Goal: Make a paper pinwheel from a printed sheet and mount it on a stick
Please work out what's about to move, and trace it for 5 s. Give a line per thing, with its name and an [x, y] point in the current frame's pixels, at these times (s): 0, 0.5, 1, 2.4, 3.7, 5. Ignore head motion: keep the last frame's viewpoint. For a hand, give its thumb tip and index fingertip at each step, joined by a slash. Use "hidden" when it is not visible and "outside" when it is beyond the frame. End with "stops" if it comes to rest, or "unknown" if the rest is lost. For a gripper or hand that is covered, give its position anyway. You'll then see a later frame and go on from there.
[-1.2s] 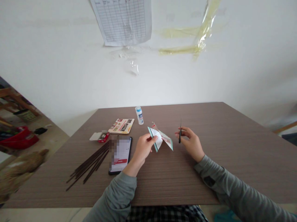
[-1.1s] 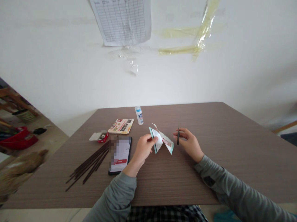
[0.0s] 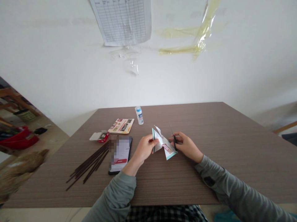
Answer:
square printed paper sheet: [163, 141] [162, 139] [164, 132] [164, 128] [155, 121] [153, 118]
black-handled scissors: [174, 140] [177, 139] [180, 133] [179, 133] [172, 135] [164, 146]
left hand: [163, 139]/[159, 143] [161, 137]/[157, 139] [155, 132]/[150, 135] [164, 138]/[161, 135] [157, 134]/[154, 135] [158, 131]/[152, 131]
right hand: [169, 145]/[172, 138] [171, 141]/[173, 136] [173, 136]/[177, 131] [171, 135]/[177, 131] [166, 140]/[168, 137] [159, 155]/[160, 149]

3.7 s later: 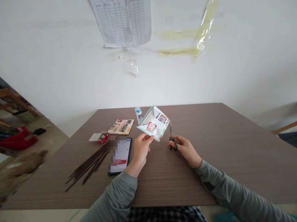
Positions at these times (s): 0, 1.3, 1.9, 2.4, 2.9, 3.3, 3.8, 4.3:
black-handled scissors: [172, 137] [164, 147] stops
right hand: [166, 142]/[167, 139] [159, 157]/[160, 151] stops

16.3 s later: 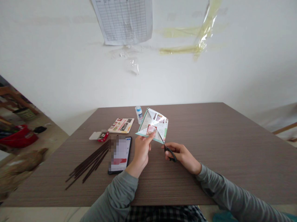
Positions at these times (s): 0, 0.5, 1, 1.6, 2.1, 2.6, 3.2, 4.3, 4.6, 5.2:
square printed paper sheet: [154, 125] [154, 125] [154, 125] [155, 126] [155, 126] [154, 126] [151, 124] [162, 135] [167, 130] [166, 131]
black-handled scissors: [165, 146] [165, 146] [165, 147] [165, 147] [165, 146] [165, 147] [167, 150] [177, 134] [182, 131] [180, 133]
left hand: [160, 131]/[153, 132] [160, 131]/[152, 133] [159, 132]/[153, 133] [159, 132]/[153, 134] [159, 133]/[154, 135] [159, 133]/[154, 134] [157, 131]/[150, 135] [160, 134]/[156, 138] [164, 138]/[160, 139] [171, 142]/[166, 145]
right hand: [160, 153]/[160, 150] [161, 153]/[160, 150] [160, 155]/[160, 150] [160, 154]/[161, 151] [160, 154]/[161, 151] [160, 154]/[161, 152] [160, 156]/[162, 153] [172, 138]/[174, 133] [175, 134]/[178, 130] [173, 136]/[176, 132]

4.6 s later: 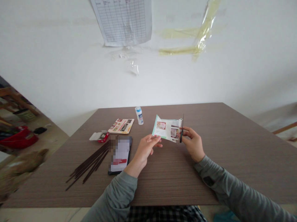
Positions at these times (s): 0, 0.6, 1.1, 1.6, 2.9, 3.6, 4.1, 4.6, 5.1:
square printed paper sheet: [167, 129] [166, 130] [164, 130] [163, 130] [154, 125] [151, 123] [152, 122] stops
black-handled scissors: [182, 130] [180, 132] [177, 134] [177, 134] [169, 140] [165, 147] stops
left hand: [164, 136]/[160, 138] [172, 141]/[166, 144] [168, 139]/[164, 141] [168, 140]/[164, 141] [159, 134]/[155, 135] stops
right hand: [175, 133]/[178, 129] [173, 135]/[177, 131] [170, 137]/[172, 133] [169, 136]/[173, 133] [164, 145]/[165, 139] [161, 155]/[162, 151] stops

